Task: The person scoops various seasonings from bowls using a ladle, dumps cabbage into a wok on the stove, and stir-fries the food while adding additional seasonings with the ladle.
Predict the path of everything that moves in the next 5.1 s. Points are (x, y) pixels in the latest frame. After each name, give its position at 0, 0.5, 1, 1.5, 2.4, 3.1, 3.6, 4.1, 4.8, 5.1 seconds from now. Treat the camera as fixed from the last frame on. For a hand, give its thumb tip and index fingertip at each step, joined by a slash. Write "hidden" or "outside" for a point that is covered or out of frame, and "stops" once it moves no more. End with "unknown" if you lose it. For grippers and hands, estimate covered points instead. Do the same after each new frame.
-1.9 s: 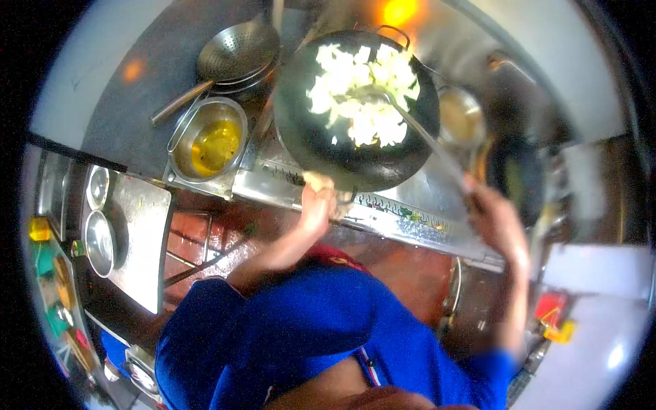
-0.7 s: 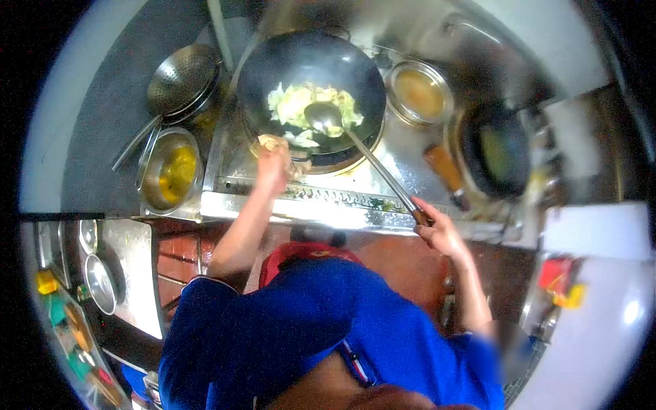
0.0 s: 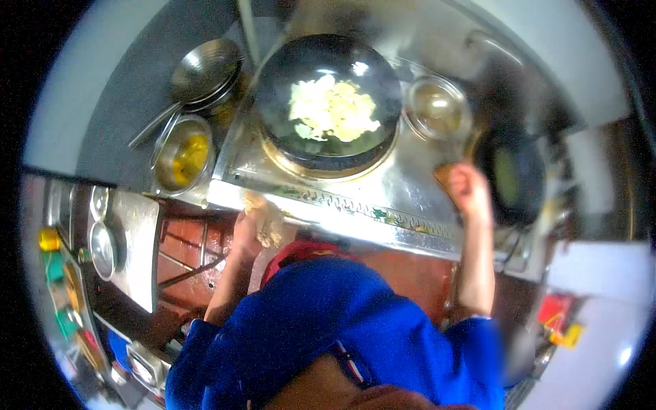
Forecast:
black wok: (328, 96) (328, 96) (328, 96) (326, 96) (320, 110) (328, 101) stops
long-handled metal ladle: (449, 133) (412, 134) (366, 92) (334, 130) (370, 136) (460, 144) (491, 129) (456, 148) (426, 161) (373, 154)
beige cloth: (265, 218) (265, 216) (265, 214) (295, 155) (279, 174) (292, 157) (263, 238) (249, 279) (245, 274) (245, 267)
chopped cabbage: (332, 109) (332, 109) (332, 109) (314, 112) (315, 112) (330, 111) stops
metal swivel faucet: (498, 46) (498, 46) (498, 46) (498, 46) (498, 46) (498, 46) (488, 63) (465, 74) stops
left hand: (260, 212)/(262, 203) (260, 207)/(267, 204) (259, 211)/(266, 201) (297, 145)/(302, 147) (279, 164)/(281, 162) (293, 144)/(296, 143) (256, 233)/(260, 228) (248, 264)/(252, 269) (247, 263)/(249, 267) (244, 259)/(248, 261)
right hand: (459, 168)/(461, 161) (462, 221)/(459, 184) (378, 166)/(381, 135) (383, 199)/(367, 165) (472, 204)/(442, 162) (450, 197)/(466, 175) (468, 192)/(487, 173) (465, 171)/(464, 170) (456, 242)/(455, 215) (430, 223)/(423, 187)

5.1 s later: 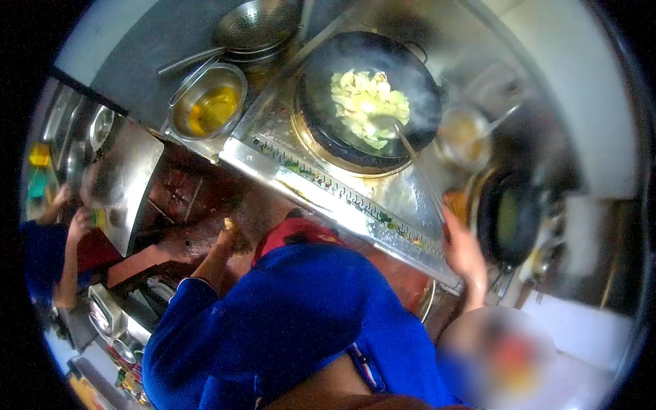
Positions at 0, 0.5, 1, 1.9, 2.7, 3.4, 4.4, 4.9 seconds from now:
black wok: (372, 95) (372, 95) (372, 95) (372, 95) (372, 95) (378, 89) (388, 89) (377, 97)
long-handled metal ladle: (413, 162) (383, 128) (414, 127) (389, 138) (399, 142) (379, 131) (389, 145) (404, 145)
beige cloth: (236, 235) (233, 257) (231, 240) (232, 248) (231, 249) (286, 185) (331, 135) (326, 148)
left hand: (237, 226)/(241, 229) (234, 242)/(237, 247) (235, 229)/(236, 235) (229, 236)/(233, 243) (240, 246)/(239, 246) (291, 176)/(294, 163) (333, 131)/(334, 127) (334, 144)/(330, 138)
right hand: (446, 240)/(449, 207) (404, 200)/(407, 166) (411, 204)/(421, 172) (411, 212)/(414, 182) (401, 209)/(407, 175) (402, 204)/(405, 172) (402, 226)/(410, 196) (439, 207)/(433, 177)

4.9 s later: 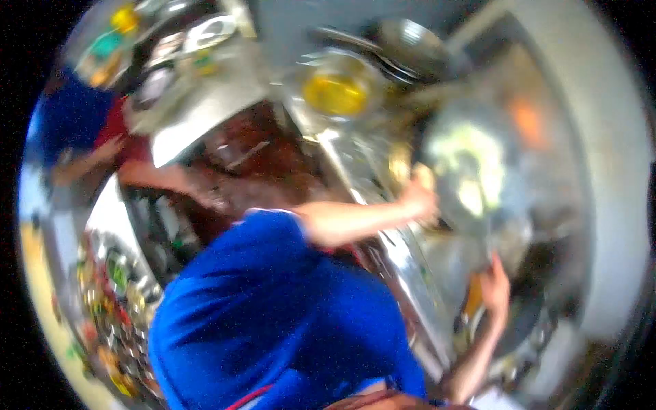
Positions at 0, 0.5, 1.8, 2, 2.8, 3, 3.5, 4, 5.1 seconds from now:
long-handled metal ladle: (484, 220) (483, 208) (468, 192) (497, 186) (480, 196) (495, 210) (174, 347) outside (227, 380)
beige cloth: (424, 190) (427, 184) (365, 205) (358, 201) (317, 284) (301, 306) (221, 362) outside (252, 402)
chopped cabbage: (475, 166) (471, 161) (465, 155) (477, 153) (475, 183) (468, 194) hidden hidden hidden
small metal seasoning spoon: hidden hidden hidden hidden hidden hidden hidden (163, 372) (165, 355)
left hand: (433, 191)/(430, 183) (431, 187)/(431, 175) (373, 206)/(375, 200) (364, 200)/(365, 192) (316, 279)/(317, 270) (298, 303)/(299, 292) (216, 365)/(212, 351) outside (251, 405)/(252, 394)
right hand: (486, 280)/(491, 256) (492, 281)/(500, 256) (454, 266)/(466, 242) (476, 267)/(493, 243) (475, 255)/(481, 232) (477, 255)/(490, 238) (263, 382)/(245, 358) (190, 364)/(190, 360) (152, 341)/(156, 340)

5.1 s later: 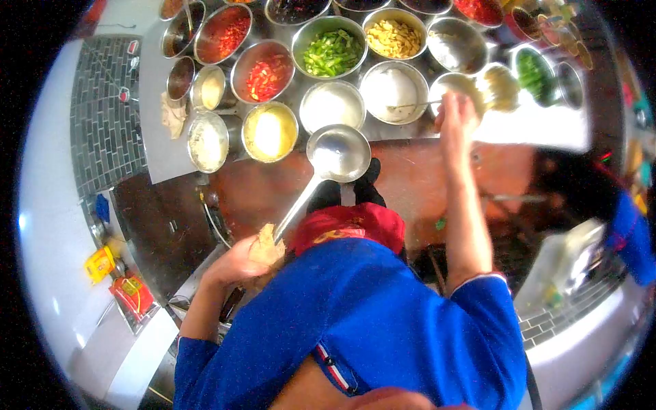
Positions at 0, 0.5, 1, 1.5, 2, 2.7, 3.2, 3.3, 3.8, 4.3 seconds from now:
long-handled metal ladle: (305, 195) (312, 205) (294, 216) (288, 215) (265, 227) (251, 222) (252, 106) (263, 86) (342, 61) (360, 48)
beige cloth: (266, 251) (273, 258) (269, 273) (267, 269) (252, 281) (241, 288) (233, 216) (241, 207) (348, 183) (368, 170)
small metal seasoning spoon: (412, 105) (382, 110) (353, 116) (289, 129) (271, 141) (345, 114) (381, 92) stops
left hand: (270, 269)/(277, 244) (277, 272)/(288, 255) (274, 284)/(283, 262) (268, 280)/(277, 260) (258, 291)/(264, 272) (247, 297)/(253, 275) (231, 230)/(240, 193) (240, 220)/(251, 179) (357, 201)/(343, 161) (376, 184)/(358, 145)
right hand: (451, 94)/(444, 98) (473, 126)/(462, 125) (389, 96)/(385, 105) (349, 113)/(343, 112) (301, 99)/(305, 107) (372, 102)/(372, 99) (492, 85)/(491, 80) (519, 59)/(519, 56) outside unknown

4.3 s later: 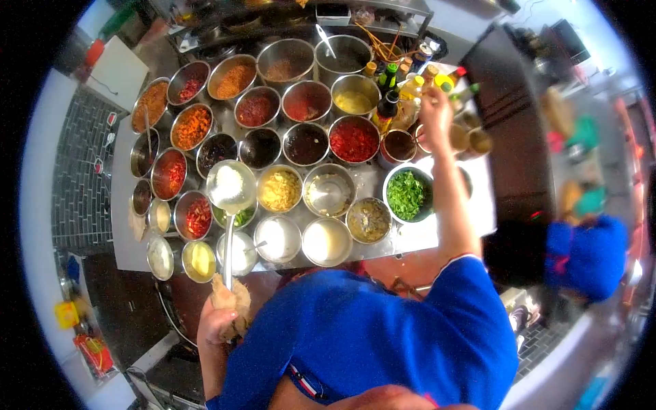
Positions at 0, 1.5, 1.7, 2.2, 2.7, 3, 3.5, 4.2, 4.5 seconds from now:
long-handled metal ladle: (229, 234) (251, 224) (254, 225) (266, 222) (288, 246) (284, 253) (281, 253) (297, 235) (300, 217)
beige cloth: (232, 305) (248, 295) (248, 295) (245, 291) (255, 279) (254, 280) (254, 279) (262, 269) (262, 261)
glass sauce bottle: hidden (447, 110) (443, 110) (509, 107) (399, 236) (387, 228) (376, 213) (394, 203) (476, 122)
left hand: (232, 314)/(230, 290) (249, 305)/(249, 282) (250, 302)/(251, 280) (248, 302)/(256, 275) (260, 287)/(271, 272) (261, 289)/(271, 275) (259, 286)/(269, 275) (267, 272)/(278, 259) (264, 266)/(280, 251)
right hand: (422, 97)/(429, 90) (438, 110)/(450, 104) (434, 112)/(443, 103) (506, 101)/(517, 87) (365, 226)/(379, 216) (371, 227)/(378, 224) (365, 216)/(370, 215) (369, 207)/(383, 193) (468, 110)/(480, 107)

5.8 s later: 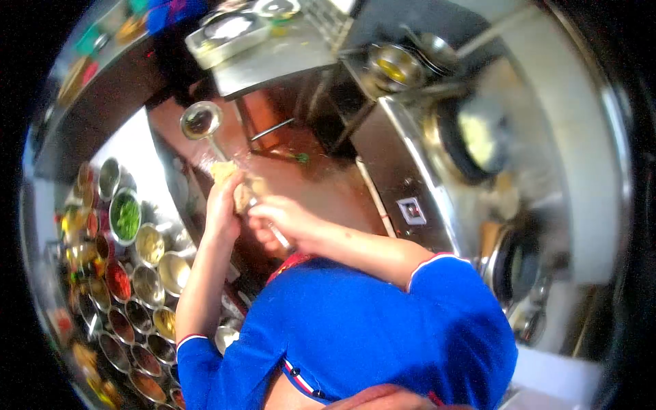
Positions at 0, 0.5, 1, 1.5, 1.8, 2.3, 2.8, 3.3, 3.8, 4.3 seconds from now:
long-handled metal ladle: (222, 159) (486, 148) (489, 163) (487, 138) (484, 147) (486, 144) (491, 143) (551, 220) (497, 163) (491, 144)
beige cloth: (238, 184) (343, 198) (419, 154) (437, 129) (444, 124) (464, 130) (451, 137) (433, 134) (437, 139) (429, 139)
chopped cabbage: (476, 140) (476, 140) (480, 135) (477, 127) (477, 128) (482, 125) (488, 131) (490, 132) (488, 129) (491, 127)
left hand: (239, 176)/(243, 173) (346, 188)/(351, 186) (418, 143)/(421, 149) (436, 123)/(437, 129) (446, 120)/(446, 127) (471, 125)/(469, 129) (455, 132)/(452, 134) (435, 129)/(436, 134) (438, 134)/(440, 139) (429, 133)/(430, 138)
right hand: (252, 211)/(255, 220) (474, 190)/(478, 184) (490, 199)/(493, 188) (482, 171)/(489, 159) (480, 180)/(488, 166) (478, 181)/(485, 167) (485, 177)/(490, 165) (539, 217)/(545, 222) (501, 198)/(504, 188) (490, 185)/(494, 174)

